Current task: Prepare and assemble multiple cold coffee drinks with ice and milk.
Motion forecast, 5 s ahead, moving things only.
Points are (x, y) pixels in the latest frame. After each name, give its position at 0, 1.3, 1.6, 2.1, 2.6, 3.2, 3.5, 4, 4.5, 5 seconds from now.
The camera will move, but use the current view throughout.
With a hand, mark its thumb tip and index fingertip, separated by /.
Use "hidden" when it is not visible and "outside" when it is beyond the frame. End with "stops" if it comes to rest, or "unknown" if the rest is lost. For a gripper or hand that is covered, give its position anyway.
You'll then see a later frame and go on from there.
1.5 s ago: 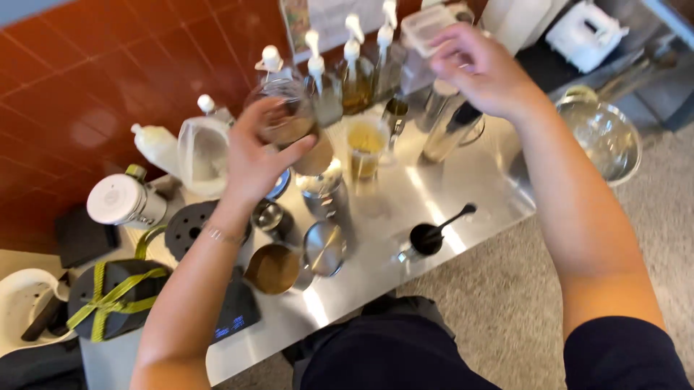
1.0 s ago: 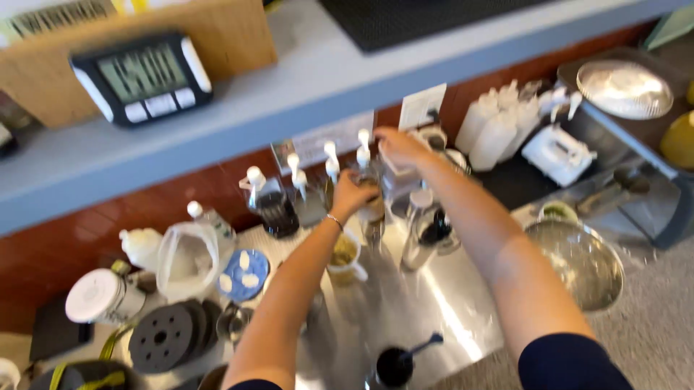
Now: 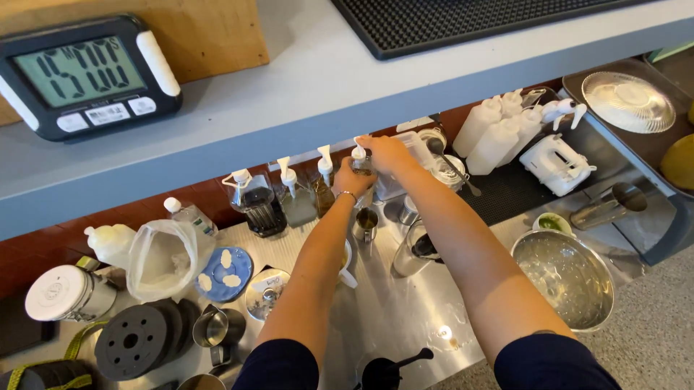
right hand: (375, 155)/(358, 139) (372, 155)/(358, 149) (373, 142)/(358, 136) (379, 150)/(357, 141) (372, 155)/(357, 147) (365, 151)/(363, 152) (366, 140)/(359, 135) (369, 145)/(360, 140) (370, 148)/(360, 146) (367, 154)/(361, 152)

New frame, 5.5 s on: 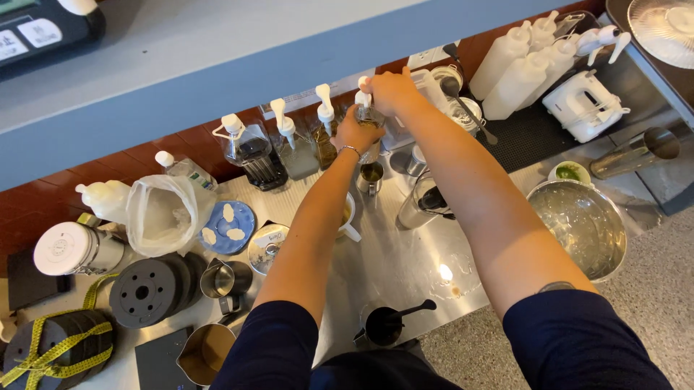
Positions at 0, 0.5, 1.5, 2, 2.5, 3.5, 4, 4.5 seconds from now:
clear cup of coffee: (369, 128) (363, 131) (394, 210) (409, 236) (431, 245) hidden hidden hidden
black electric hand frother: (433, 200) (433, 200) (442, 181) (469, 169) (529, 186) (459, 231) (449, 235) (461, 245)
left hand: (385, 133)/(359, 104) (377, 136)/(356, 110) (411, 221)/(390, 178) (425, 252)/(405, 210) (444, 266)/(431, 224) (437, 265)/(438, 237) (436, 254)/(439, 240) (450, 261)/(457, 245)
right hand: (378, 98)/(362, 87) (387, 83)/(372, 62) (431, 195)/(439, 175) (459, 168)/(463, 159) (554, 186)/(565, 168) (438, 247)/(450, 239) (430, 255)/(445, 242) (440, 257)/(449, 247)

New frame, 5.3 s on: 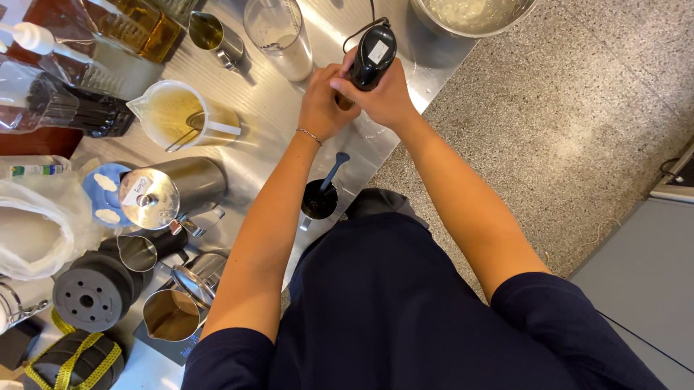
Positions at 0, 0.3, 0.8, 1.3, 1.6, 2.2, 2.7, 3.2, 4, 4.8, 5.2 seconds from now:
black electric hand frother: (371, 58) (371, 59) (369, 60) (366, 60) (367, 60) (368, 60) (370, 58) (371, 55) (372, 54) (367, 52) (355, 60)
left hand: (357, 104)/(350, 74) (358, 105)/(353, 76) (357, 109)/(349, 71) (359, 111)/(351, 75) (358, 111)/(353, 70) (360, 115)/(332, 61) (354, 117)/(339, 79) (354, 118)/(339, 79) (353, 118)/(338, 83) stops

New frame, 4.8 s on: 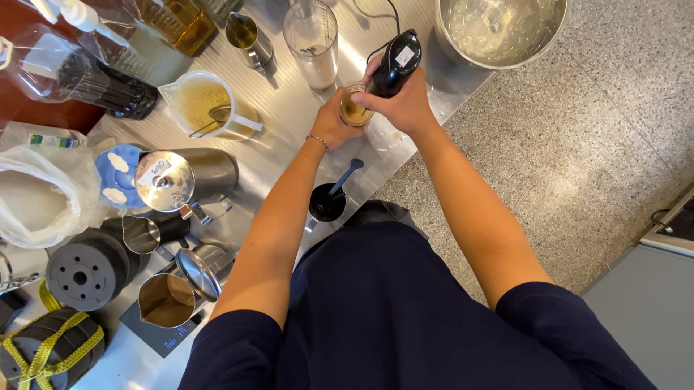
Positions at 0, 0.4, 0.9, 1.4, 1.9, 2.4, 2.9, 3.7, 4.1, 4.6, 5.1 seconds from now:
clear cup of coffee: (355, 108) (354, 110) (355, 109) (356, 108) (351, 103) (343, 96) (330, 98) (300, 109) (264, 133) (272, 229) (466, 254)
black electric hand frother: (395, 65) (382, 71) (389, 70) (395, 70) (438, 52) (448, 36) outside (318, 15) (318, 9) (319, 15) (319, 15)
left hand: (367, 128)/(359, 91) (368, 128)/(357, 95) (368, 128)/(358, 94) (369, 125)/(361, 92) (363, 124)/(345, 86) (361, 116)/(336, 81) (350, 107)/(326, 77) (331, 121)/(299, 88) (292, 146)/(246, 106) (308, 256)/(268, 190) (482, 283)/(481, 234)
right hand: (354, 97)/(370, 77) (348, 97)/(359, 83) (352, 95)/(365, 83) (358, 93)/(371, 75) (405, 59)/(411, 47) (434, 40)/(431, 27) outside (295, 19)/(295, 5) (314, 29)/(315, 3) (466, 146)/(451, 122) (519, 240)/(490, 227)

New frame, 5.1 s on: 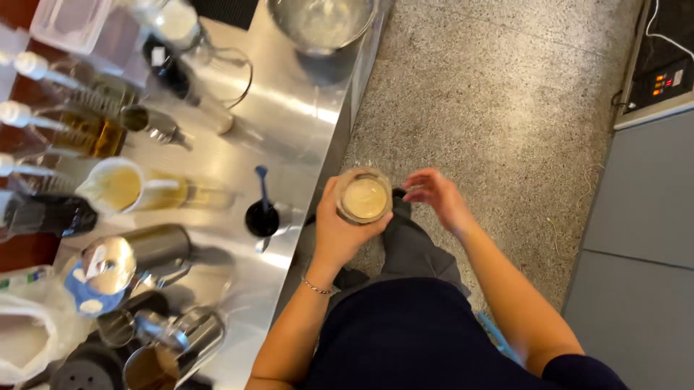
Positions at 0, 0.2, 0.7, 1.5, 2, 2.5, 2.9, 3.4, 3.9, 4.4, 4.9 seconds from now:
clear cup of coffee: (363, 197) (427, 151) (485, 1) outside outside outside outside outside outside outside outside
left hand: (390, 216)/(366, 174) (450, 166)/(431, 129) (508, 16)/outside outside outside outside outside outside outside outside outside
right hand: (441, 172)/(417, 176) (467, 149)/(441, 154) (545, 12)/(520, 26) outside outside outside outside outside outside outside outside

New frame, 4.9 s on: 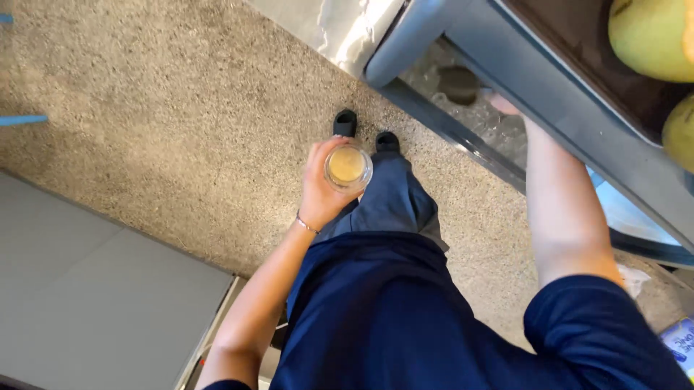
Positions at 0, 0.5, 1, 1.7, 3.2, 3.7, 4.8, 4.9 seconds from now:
clear cup of coffee: (347, 167) (351, 158) (362, 155) (421, 132) (486, 134) (499, 142) (492, 160) (486, 158)
metal ice scoop: (461, 86) (438, 77) (448, 81) (496, 144) (529, 198) (535, 211) (551, 179) (553, 168)
left hand: (363, 182)/(345, 141) (367, 175)/(345, 135) (380, 176)/(360, 132) (425, 152)/(425, 111) (483, 159)/(502, 112) (497, 168)/(513, 123) (491, 184)/(511, 140) (488, 186)/(503, 139)
right hand: (473, 94)/(467, 74) (447, 80)/(445, 66) (467, 110)/(474, 81) (504, 182)/(508, 164) (537, 239)/(553, 207) (540, 252)/(562, 219) (549, 218)/(562, 194) (548, 188)/(565, 170)

